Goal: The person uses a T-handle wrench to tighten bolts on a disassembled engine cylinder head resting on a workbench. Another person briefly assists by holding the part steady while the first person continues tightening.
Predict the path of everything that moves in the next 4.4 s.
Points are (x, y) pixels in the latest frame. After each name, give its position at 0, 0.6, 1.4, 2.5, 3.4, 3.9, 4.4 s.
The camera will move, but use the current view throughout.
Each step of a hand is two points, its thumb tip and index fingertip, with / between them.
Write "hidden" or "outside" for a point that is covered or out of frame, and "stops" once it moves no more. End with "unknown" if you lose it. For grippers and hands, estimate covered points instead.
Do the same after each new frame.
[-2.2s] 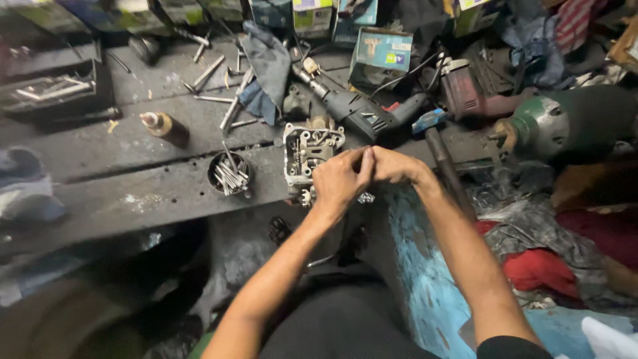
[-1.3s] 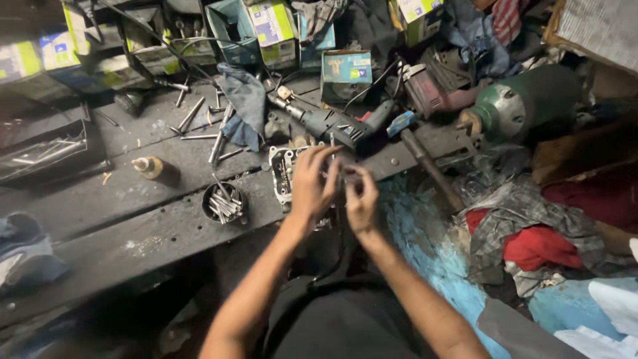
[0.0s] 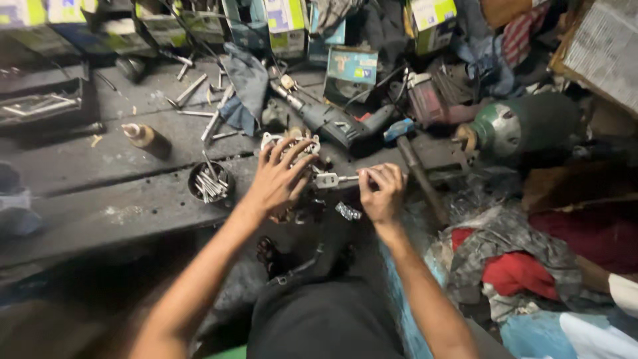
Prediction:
silver T-handle tap wrench: (327, 181) (327, 179) (328, 176) (327, 183) (321, 175) (321, 170) (322, 166)
left hand: (306, 178)/(314, 154) (355, 149)/(349, 153) (335, 194)/(317, 168) (295, 206)/(292, 185) (275, 169)/(289, 161) (288, 143)/(288, 127) (299, 148)/(288, 135)
right hand: (361, 172)/(361, 170) (348, 186)/(340, 176) (329, 187)/(326, 168) (338, 184)/(330, 163) (320, 180)/(333, 163) (323, 172)/(320, 154) (308, 162)/(317, 150)

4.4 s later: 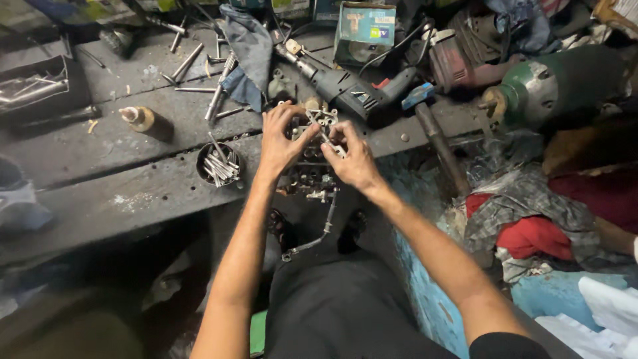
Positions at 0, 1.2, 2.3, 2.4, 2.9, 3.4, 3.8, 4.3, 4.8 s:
silver T-handle tap wrench: (338, 150) (342, 158) (341, 158) (344, 157) (345, 157) (353, 174) (354, 158) (349, 159) (348, 160)
left hand: (314, 130)/(303, 115) (306, 126)/(301, 109) (285, 117)/(285, 111) (287, 117)/(288, 110) (292, 128)/(291, 105) (288, 134)/(292, 118) (342, 188)/(304, 128) (343, 191)/(307, 133) (345, 193)/(306, 137)
right hand: (323, 145)/(333, 133) (345, 171)/(338, 140) (336, 165)/(359, 163) (339, 165)/(359, 162) (329, 161)/(325, 139) (339, 143)/(343, 136) (363, 169)/(343, 144) (347, 169)/(363, 149) (349, 173)/(361, 174)

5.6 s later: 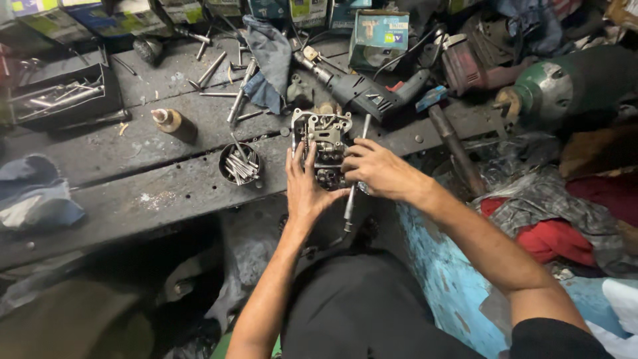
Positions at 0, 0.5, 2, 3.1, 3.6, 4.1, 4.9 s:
silver T-handle tap wrench: (357, 168) (347, 163) (344, 149) (243, 202) (227, 182) (174, 190) (190, 178)
short steel threading tap: hidden hidden hidden (265, 196) (267, 181) (208, 147) hidden
left hand: (352, 192)/(311, 142) (352, 194)/(311, 143) (371, 189)/(360, 157) (237, 205)/(252, 199) (224, 165)/(234, 171) (173, 176)/(179, 180) (196, 184)/(190, 167)
right hand: (362, 181)/(344, 176) (356, 173)/(339, 153) (344, 162)/(345, 139) (266, 202)/(264, 198) (269, 185)/(270, 181) (207, 148)/(207, 137) (204, 151)/(200, 143)

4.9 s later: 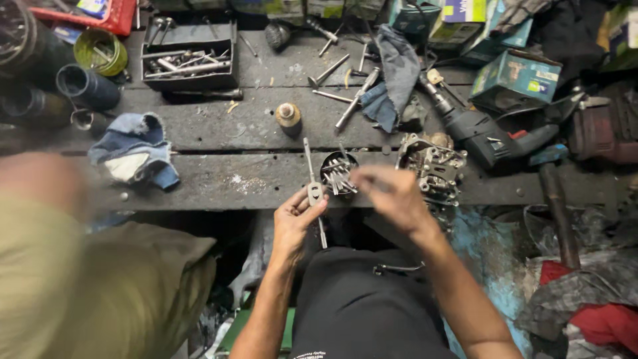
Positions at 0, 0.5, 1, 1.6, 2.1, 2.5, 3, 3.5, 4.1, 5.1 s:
silver T-handle tap wrench: (315, 193) (347, 196) (378, 231) (417, 261) (438, 219) (438, 220) (451, 197) (465, 195) (472, 194) (478, 205)
short steel threading tap: (357, 177) (369, 211) (401, 249) (434, 274) (467, 189) (480, 189) hidden hidden hidden hidden
left hand: (323, 203)/(313, 181) (356, 213)/(347, 184) (371, 242)/(375, 216) (416, 278)/(414, 278) (439, 225)/(443, 226) (439, 229)/(446, 224) (452, 197)/(453, 197) (469, 193)/(459, 189) (476, 192)/(465, 187) (470, 202)/(473, 192)
right hand: (358, 182)/(356, 173) (380, 222)/(383, 211) (415, 268)/(413, 253) (439, 288)/(440, 279) (480, 217)/(472, 194) (487, 224)/(478, 211) (505, 220)/(501, 211) (511, 225)/(512, 216) (539, 226)/(538, 219) (509, 226)/(506, 217)

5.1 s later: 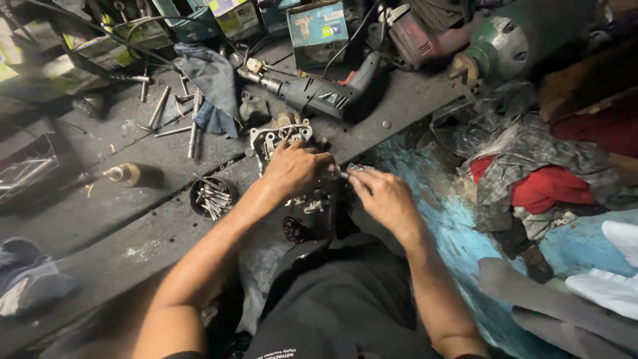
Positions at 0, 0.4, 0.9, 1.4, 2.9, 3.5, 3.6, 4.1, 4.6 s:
silver T-handle tap wrench: (330, 172) (335, 177) (342, 176) (345, 178) (342, 155) (350, 160) (350, 164) (341, 170) (347, 160)
left hand: (327, 171)/(330, 159) (322, 160)/(341, 149) (362, 153)/(367, 136) (361, 165)/(382, 139) (342, 167)/(339, 142) (329, 181)/(348, 153) (326, 183)/(346, 157) (329, 175)/(345, 158) (364, 119)/(343, 141)
right hand: (354, 179)/(352, 171) (336, 194)/(345, 180) (326, 192)/(328, 182) (335, 195)/(327, 185) (348, 147)/(351, 134) (367, 160)/(370, 150) (369, 163)/(371, 154) (359, 176)/(361, 167) (354, 173)/(350, 165)

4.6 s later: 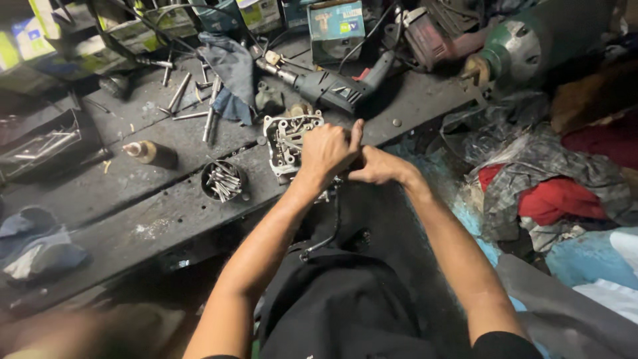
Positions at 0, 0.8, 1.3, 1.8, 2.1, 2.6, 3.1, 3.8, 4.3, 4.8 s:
silver T-handle tap wrench: (344, 165) (341, 180) (333, 168) (339, 157) (342, 158) (340, 155) (342, 159) (331, 158) (341, 154) (347, 169)
left hand: (362, 123)/(340, 145) (375, 160)/(348, 160) (354, 190)/(351, 174) (357, 162)/(348, 129) (350, 166)/(335, 148) (347, 180)/(337, 149) (333, 181)/(345, 145) (322, 124)/(321, 123) (339, 123)/(324, 152) (363, 153)/(328, 152)
right hand: (351, 178)/(348, 170) (337, 189)/(329, 177) (330, 194)/(324, 199) (374, 172)/(379, 146) (361, 133)/(359, 121) (349, 148)/(348, 139) (360, 154)/(362, 147) (360, 146)/(352, 135) (351, 159)/(352, 156) (337, 178)/(338, 177)

